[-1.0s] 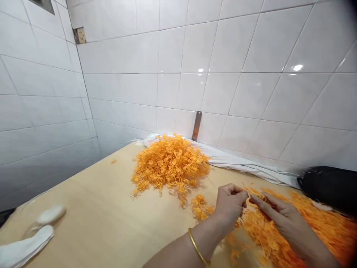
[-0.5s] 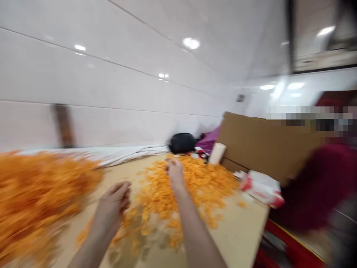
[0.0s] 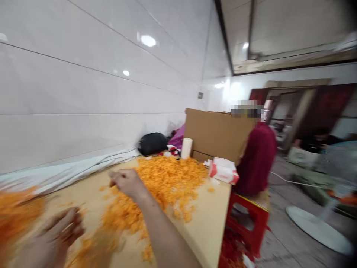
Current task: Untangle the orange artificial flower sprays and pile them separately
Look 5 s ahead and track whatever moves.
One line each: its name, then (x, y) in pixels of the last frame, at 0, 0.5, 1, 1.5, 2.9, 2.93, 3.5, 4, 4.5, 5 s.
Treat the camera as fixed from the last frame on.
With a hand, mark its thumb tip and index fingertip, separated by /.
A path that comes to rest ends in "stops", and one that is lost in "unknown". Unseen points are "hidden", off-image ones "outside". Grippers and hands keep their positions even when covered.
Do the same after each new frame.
orange artificial flower spray: (83, 246) (62, 261) (80, 230) (77, 230) (86, 243) (85, 243) (75, 246) (73, 236) (86, 229) (62, 241)
left hand: (86, 205)/(82, 209) (73, 204)/(76, 208) (71, 201)/(89, 201) (77, 203)/(78, 203) (98, 207)/(98, 217) (97, 207)/(97, 216) (77, 206)/(75, 211) (63, 203)/(69, 207) (77, 209)/(73, 215) (66, 202)/(63, 211)
right hand: (114, 174)/(117, 184) (76, 233)/(77, 221) (91, 208)/(94, 209) (80, 214)/(83, 220) (100, 183)/(104, 192) (100, 181)/(105, 191) (136, 172)/(143, 166) (95, 207)/(99, 210) (107, 181)/(107, 183) (75, 224)/(82, 227)

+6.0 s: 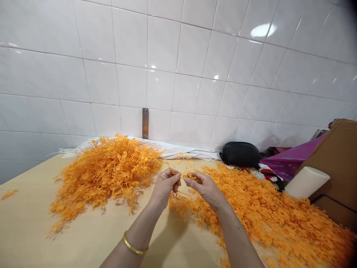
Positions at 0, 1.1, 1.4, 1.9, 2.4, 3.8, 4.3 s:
orange artificial flower spray: (178, 195) (179, 197) (181, 197) (182, 203) (183, 201) stops
left hand: (183, 173)/(178, 177) (182, 173)/(181, 181) (185, 175)/(182, 182) (188, 179)/(184, 187) (187, 179)/(184, 187) (185, 182)/(179, 183) (181, 179)/(176, 180)
right hand: (189, 176)/(189, 180) (207, 170)/(206, 169) (187, 177)/(186, 178) (214, 168)/(216, 176) (205, 169)/(204, 172) (204, 171)/(207, 178) (200, 173)/(196, 173)

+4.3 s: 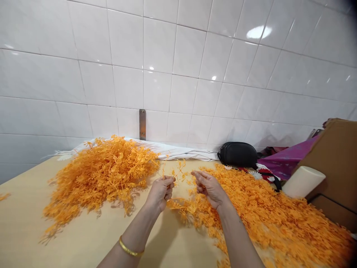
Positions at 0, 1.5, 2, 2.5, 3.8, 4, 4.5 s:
orange artificial flower spray: (178, 201) (178, 201) (182, 206) (182, 207) (181, 206) (181, 205) (166, 200)
left hand: (177, 180)/(172, 181) (177, 179)/(174, 182) (186, 192)/(181, 193) (189, 193)/(183, 195) (182, 186)/(178, 190) (182, 185)/(178, 188) (175, 175)/(169, 179)
right hand: (196, 174)/(193, 173) (202, 171)/(206, 180) (206, 173)/(206, 176) (193, 179)/(199, 186) (209, 175)/(210, 174) (202, 175)/(200, 176) unknown

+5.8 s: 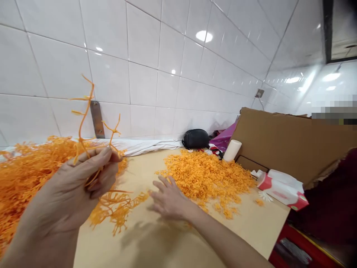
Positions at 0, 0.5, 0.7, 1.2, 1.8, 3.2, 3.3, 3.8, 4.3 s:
orange artificial flower spray: (109, 186) (156, 200) (145, 197) (143, 196) (152, 188) (158, 180) (157, 179) (142, 184) (150, 189)
pile of small orange flower pieces: (208, 177) (217, 179) (214, 177) stops
left hand: (111, 155)/(114, 159) (160, 167)/(160, 167) (152, 166)/(154, 166) (143, 161)/(147, 164) (152, 168)/(152, 168) (154, 170)/(152, 172) (154, 170)/(152, 172) (140, 158)/(138, 162) (142, 162)/(142, 167)
right hand: (151, 207)/(149, 192) (175, 198)/(172, 191) (175, 179)/(169, 179) (147, 173)/(150, 179) (158, 164)/(159, 172) (177, 156)/(177, 161) (177, 157)/(178, 161) (195, 155)/(197, 157) (166, 163)/(164, 160)

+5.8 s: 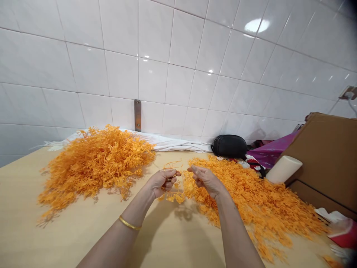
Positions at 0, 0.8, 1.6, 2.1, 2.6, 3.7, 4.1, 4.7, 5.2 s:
orange artificial flower spray: (175, 189) (177, 190) (175, 183) (176, 185) (166, 174) (159, 171) (167, 173) (163, 172) (167, 172)
left hand: (177, 171)/(179, 175) (179, 173)/(184, 176) (174, 167)/(178, 168) (173, 166)/(176, 167) (160, 160)/(163, 158) (152, 159)/(153, 159) (161, 159)/(166, 161) (158, 164)/(155, 163) (156, 160)/(157, 164)
right hand: (193, 169)/(192, 173) (187, 172)/(191, 175) (201, 160)/(200, 163) (193, 163)/(197, 169) (194, 164)/(194, 166) (157, 186)/(160, 192) (161, 177)/(160, 174) (164, 174)/(166, 180) (195, 165)/(200, 167)

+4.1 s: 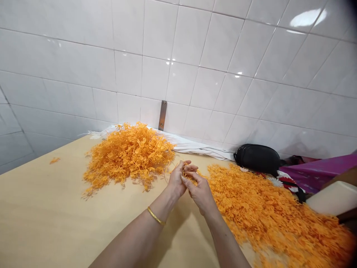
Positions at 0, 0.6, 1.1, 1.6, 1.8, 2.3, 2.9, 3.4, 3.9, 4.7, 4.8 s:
orange artificial flower spray: (189, 175) (185, 173) (187, 174) (199, 190) (201, 197) (201, 183) (186, 177) (186, 186) (194, 180) (197, 186) (200, 188)
left hand: (183, 160)/(188, 163) (179, 164)/(177, 163) (177, 161)/(179, 164) (198, 171)/(200, 175) (202, 173)/(204, 177) (201, 178)/(203, 179) (191, 171)/(187, 174) (191, 171)/(193, 175) (193, 170)/(193, 169) (206, 181)/(202, 182) (207, 182)/(202, 184)
right hand: (184, 177)/(182, 174) (188, 175)/(189, 182) (223, 172)/(227, 175) (220, 178)/(215, 178) (206, 187)/(204, 186) (225, 172)/(226, 176) (228, 170)/(228, 174) (226, 174)/(230, 178) (219, 167)/(215, 172) (202, 173)/(203, 177) (203, 172)/(205, 178)

